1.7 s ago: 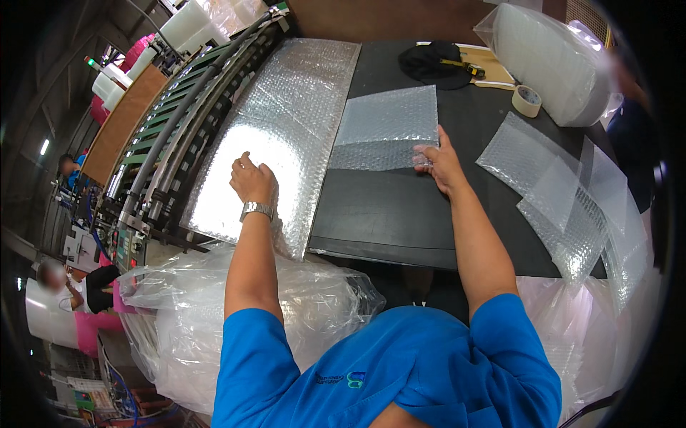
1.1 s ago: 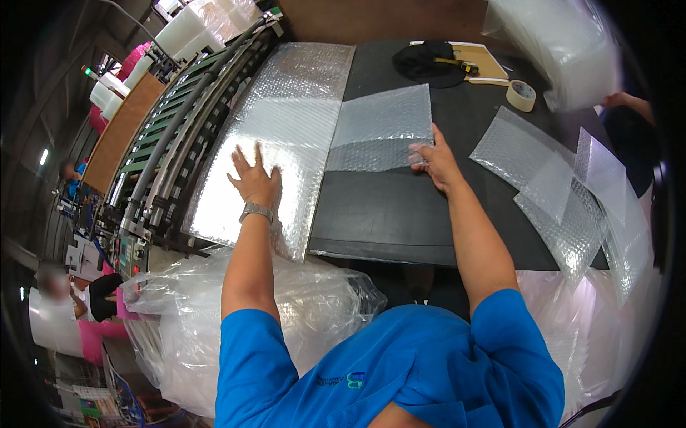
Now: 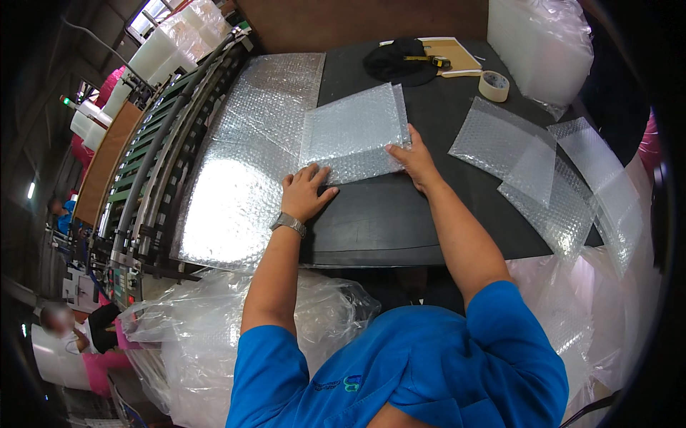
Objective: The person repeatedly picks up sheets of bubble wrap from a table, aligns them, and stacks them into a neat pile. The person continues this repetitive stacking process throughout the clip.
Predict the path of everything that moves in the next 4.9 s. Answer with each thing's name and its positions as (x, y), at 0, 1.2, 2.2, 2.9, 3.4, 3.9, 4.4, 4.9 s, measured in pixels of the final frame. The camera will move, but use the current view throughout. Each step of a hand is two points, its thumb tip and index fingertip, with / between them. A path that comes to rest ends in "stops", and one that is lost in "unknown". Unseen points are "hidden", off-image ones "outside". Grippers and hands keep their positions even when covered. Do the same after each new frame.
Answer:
bubble wrap sheet: hidden hidden (303, 136) (355, 136) (356, 139) stops
bubble wrap sheet: hidden hidden hidden hidden hidden hidden (196, 141) (272, 124)
left hand: (334, 191)/(326, 168) (233, 184)/(215, 173) (288, 180)/(287, 172) (294, 166)/(282, 152) (250, 178)/(244, 173) (243, 178)/(231, 173) (234, 182)/(198, 175) (264, 179)/(252, 159)
right hand: (392, 147)/(405, 126) (400, 151)/(408, 127) (398, 149)/(405, 127) (395, 141)/(407, 130) (404, 137)/(411, 127) (402, 138)/(408, 129) stops

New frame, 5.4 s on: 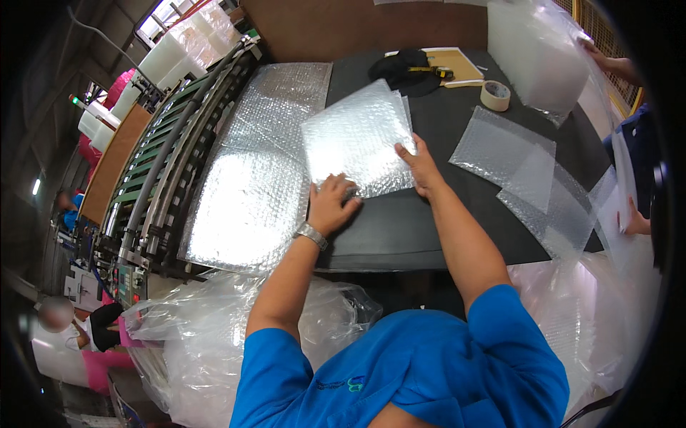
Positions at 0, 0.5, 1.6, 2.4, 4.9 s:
stack of bubble wrap sheets: (360, 144) (349, 144) (382, 176) (392, 183) (209, 359)
large clear plastic bag: (214, 345) (214, 345) (214, 345) (214, 345) (242, 356)
left hand: (359, 201)/(352, 187) (323, 204)/(255, 169) (362, 226)/(338, 198) (333, 224)/(325, 200) (188, 399)/(178, 396)
right hand: (396, 145)/(410, 136) (439, 157)/(416, 92) (441, 188)/(439, 162) (456, 172)/(457, 149) (339, 259)/(333, 261)

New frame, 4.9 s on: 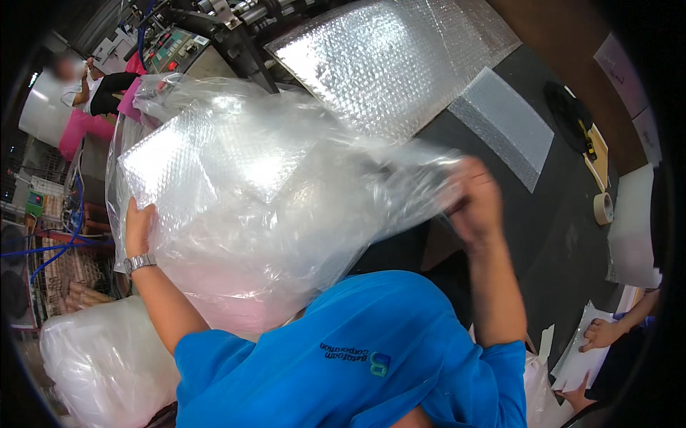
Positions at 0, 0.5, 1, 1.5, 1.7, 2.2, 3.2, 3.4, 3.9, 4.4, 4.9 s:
stack of bubble wrap sheets: (204, 171) (254, 186) hidden hidden hidden hidden hidden hidden hidden hidden hidden
large clear plastic bag: (273, 203) (321, 197) (273, 182) (274, 189) (248, 171) stops
bubble wrap sheet: (504, 126) (504, 126) (504, 126) (529, 152) (535, 178) (539, 197) (503, 149) (504, 146) (501, 147) (553, 195) (482, 166)
bubble wrap sheet: hidden (441, 67) (441, 67) (462, 100) (476, 122) (512, 158) (505, 133) (502, 142) (500, 144) (554, 195) hidden
bubble wrap sheet: hidden hidden hidden hidden hidden hidden outside outside (457, 57) (440, 103) (506, 183)
left hand: (151, 202)/(141, 192) (205, 133)/(186, 104) (190, 127)/(193, 120) (322, 290)/(325, 275) (299, 301)/(303, 296) (474, 120)/(466, 89) (429, 66)/(431, 44) (414, 57)/(403, 22) (440, 102)/(439, 91) (423, 90)/(414, 61) (471, 126)/(461, 125)
right hand: (443, 193)/(437, 189) (521, 232)/(513, 193) (491, 157)/(504, 134) (479, 162)/(490, 150) (487, 173)/(491, 171) (557, 212)/(571, 211) (536, 190)/(545, 177) (532, 182)/(540, 175) (533, 185)/(542, 179) (573, 260)/(577, 240) (523, 218)/(544, 203)

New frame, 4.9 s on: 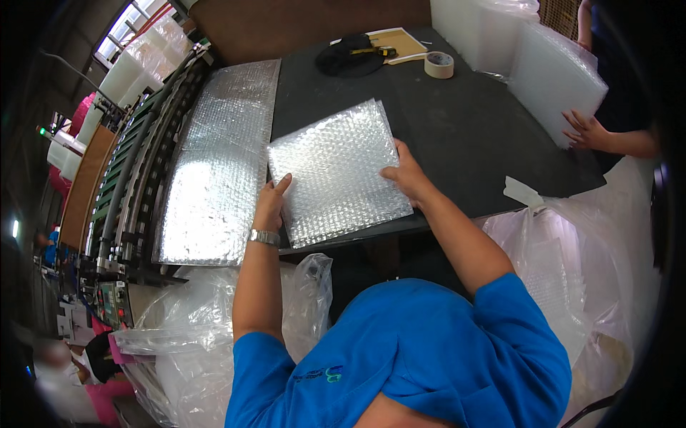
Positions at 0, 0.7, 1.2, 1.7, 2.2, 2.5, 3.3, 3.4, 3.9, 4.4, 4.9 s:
bubble wrap sheet: (338, 173) (336, 141) (347, 151) (542, 164) (505, 158) (510, 161) (555, 311) (555, 311) hidden hidden hidden
bubble wrap sheet: hidden hidden (175, 144) (175, 144) (294, 135) (297, 137) (300, 141) (304, 140) (317, 147) (321, 133) (329, 136)
bubble wrap sheet: hidden hidden hidden hidden hidden hidden hidden hidden hidden (236, 151) (297, 143)
left hand: (286, 173)/(288, 176) (302, 186)/(291, 173) (309, 188)/(295, 167) (276, 164)/(256, 150) (305, 176)/(295, 164) (302, 177)/(294, 166) (303, 179)/(298, 169) (305, 180)/(301, 169) (317, 194)/(314, 180) (258, 169)/(235, 159) (317, 188)/(302, 168)
right hand: (383, 170)/(386, 139) (398, 133)/(406, 96) (402, 132)/(410, 101) (589, 186)/(590, 167) (560, 179)/(577, 157) (565, 186)/(581, 167) (578, 343)/(585, 356) (600, 305)/(613, 311) (371, 129)/(383, 123) (356, 140)/(369, 114) (356, 138)/(368, 116)

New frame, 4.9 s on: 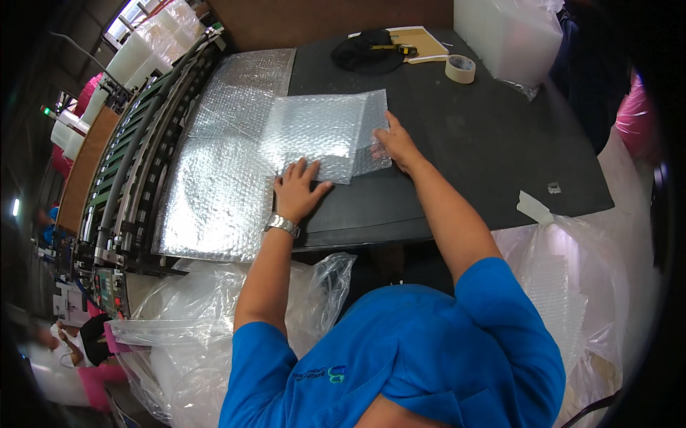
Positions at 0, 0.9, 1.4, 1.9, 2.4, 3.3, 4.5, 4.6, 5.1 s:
bubble wrap sheet: (348, 133) (338, 135) (335, 136) (335, 136) (333, 138) (337, 133) (367, 134) (362, 137) (379, 155)
bubble wrap sheet: (311, 137) (337, 137) (333, 136) (333, 137) (332, 138) hidden hidden hidden hidden
bubble wrap sheet: hidden hidden hidden hidden (228, 145) (328, 134) hidden hidden hidden
left hand: (329, 185)/(314, 163) (227, 174)/(214, 163) (217, 176)/(197, 166) (216, 176)/(195, 166) (222, 173)/(201, 159) (331, 194)/(328, 185) (327, 185)/(311, 168) (324, 184)/(310, 169) (332, 193)/(324, 179)
right hand: (373, 137)/(386, 114) (377, 136)/(394, 111) (376, 139)/(391, 114) (376, 138)/(393, 114) (375, 139)/(391, 114) (379, 130)/(391, 112) (413, 160)/(432, 122) (413, 160)/(429, 127) (437, 166)/(449, 144)

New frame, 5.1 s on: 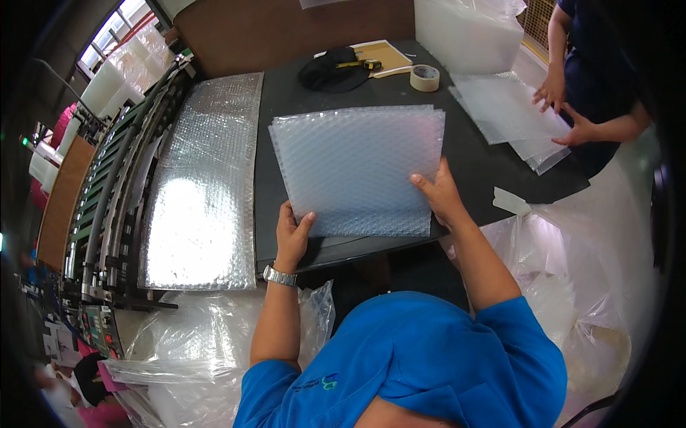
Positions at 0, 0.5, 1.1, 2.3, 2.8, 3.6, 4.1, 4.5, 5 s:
bubble wrap sheet: (359, 171) (406, 163) (542, 339) hidden hidden hidden hidden hidden hidden
bubble wrap sheet: hidden (283, 150) (283, 150) (283, 150) (286, 147) (289, 156) (310, 152) (323, 155) (303, 157)
bubble wrap sheet: hidden hidden hidden hidden hidden (244, 157) (307, 155) (322, 156) (300, 158)
left hand: (314, 213)/(303, 199) (314, 214)/(307, 197) (305, 213)/(301, 200) (307, 209)/(305, 200) (299, 208)/(299, 201) (268, 199)/(251, 183) (299, 201)/(287, 186) (266, 200)/(256, 192) (204, 203)/(190, 192)
right hand: (413, 175)/(422, 153) (467, 182)/(465, 167) (550, 359)/(547, 365) (317, 144)/(327, 138) (318, 169)/(324, 147) (322, 170)/(322, 148) (341, 159)/(344, 147) (358, 160)/(359, 143) (338, 153)/(350, 136)

